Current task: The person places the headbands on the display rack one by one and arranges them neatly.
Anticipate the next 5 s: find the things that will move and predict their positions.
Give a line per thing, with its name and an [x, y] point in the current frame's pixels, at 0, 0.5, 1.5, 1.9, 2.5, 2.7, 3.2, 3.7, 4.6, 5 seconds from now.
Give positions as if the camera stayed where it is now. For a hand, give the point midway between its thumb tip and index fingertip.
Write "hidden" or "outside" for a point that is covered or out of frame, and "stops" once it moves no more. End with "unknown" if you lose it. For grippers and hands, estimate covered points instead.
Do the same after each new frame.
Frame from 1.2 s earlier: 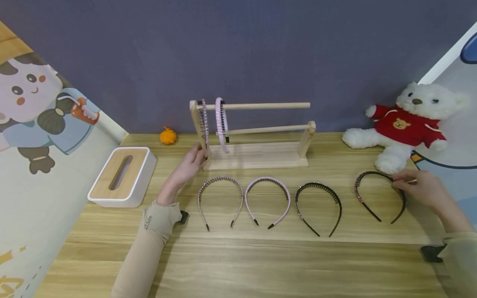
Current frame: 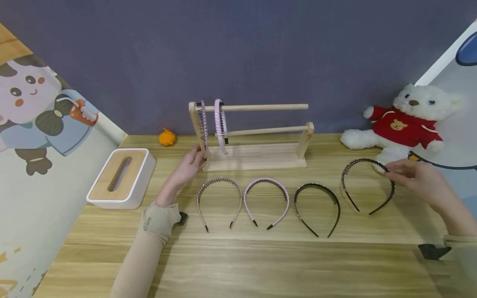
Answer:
black headband with pink rhinestones: [368, 184] [358, 178] [342, 167] [338, 162] [333, 154] [331, 152] [329, 146] [332, 138] [328, 119] [323, 116]
right hand: [392, 173] [383, 170] [370, 162] [366, 160] [360, 159] [357, 157] [353, 151] [357, 144] [349, 125] [342, 120]

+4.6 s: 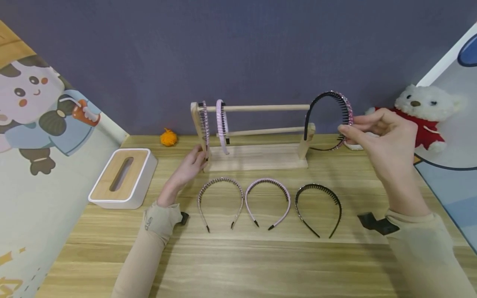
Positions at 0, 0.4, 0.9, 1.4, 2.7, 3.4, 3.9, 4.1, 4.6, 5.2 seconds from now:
black headband with pink rhinestones: [329, 120] [324, 116] [314, 115] [310, 112] [287, 109] [264, 109] [249, 110] [244, 111] [240, 111] [235, 118]
right hand: [351, 126] [343, 121] [335, 117] [329, 114] [302, 111] [275, 111] [254, 112] [251, 112] [247, 113] [242, 123]

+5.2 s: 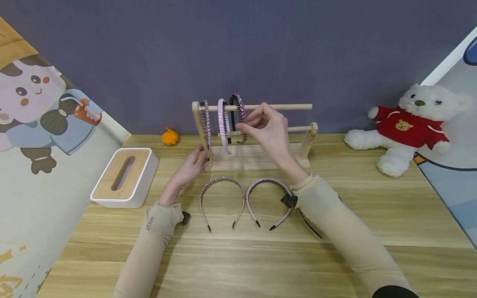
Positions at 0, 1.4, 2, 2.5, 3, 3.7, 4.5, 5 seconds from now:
black headband with silver-gold rhinestones: [312, 222] [312, 222] [312, 222] [312, 222] [323, 210] [325, 208] [323, 205] [323, 202]
right hand: [244, 123] [277, 144] [306, 170] [328, 188] [336, 194] [337, 195] [336, 192] [336, 189]

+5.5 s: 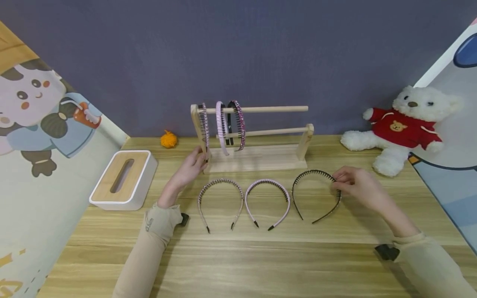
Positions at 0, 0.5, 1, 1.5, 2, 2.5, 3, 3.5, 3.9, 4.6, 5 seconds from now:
black headband with silver-gold rhinestones: [317, 195] [320, 188] [323, 179] [327, 170] [331, 157] [328, 134] [323, 127] [316, 122] [306, 119] [280, 116] [271, 112]
right hand: [335, 183] [340, 177] [346, 170] [347, 164] [344, 154] [342, 134] [336, 125] [329, 121] [317, 117] [289, 116] [281, 114]

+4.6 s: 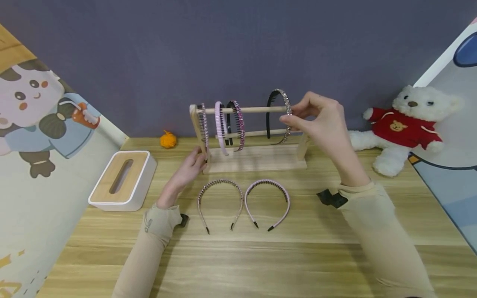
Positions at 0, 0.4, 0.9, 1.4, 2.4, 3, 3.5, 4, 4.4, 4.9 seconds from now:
black headband with silver-gold rhinestones: [279, 116] [270, 112] [261, 110] [255, 121] [258, 124] stops
light pink toothed headband: [267, 202] [267, 202] [267, 202] [267, 202] [267, 202] [267, 202] [267, 202] [268, 202] [269, 203] [277, 193]
right hand: [289, 116] [280, 114] [269, 115] [261, 125] [272, 123] [283, 158] [283, 180] [284, 193] [285, 196] [296, 185]

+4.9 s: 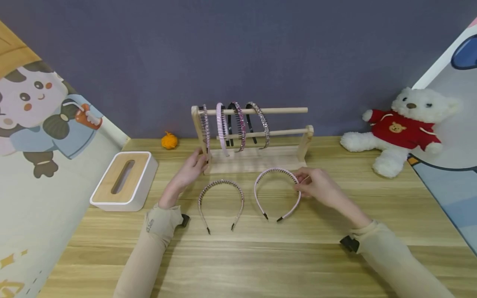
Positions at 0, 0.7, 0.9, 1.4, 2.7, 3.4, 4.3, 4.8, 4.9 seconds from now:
light pink toothed headband: [277, 193] [294, 176] [297, 173] [306, 161] [323, 136] [320, 125] [306, 116] [294, 112] [291, 111]
right hand: [296, 185] [315, 168] [318, 166] [328, 158] [340, 144] [336, 131] [319, 121] [306, 118] [303, 117]

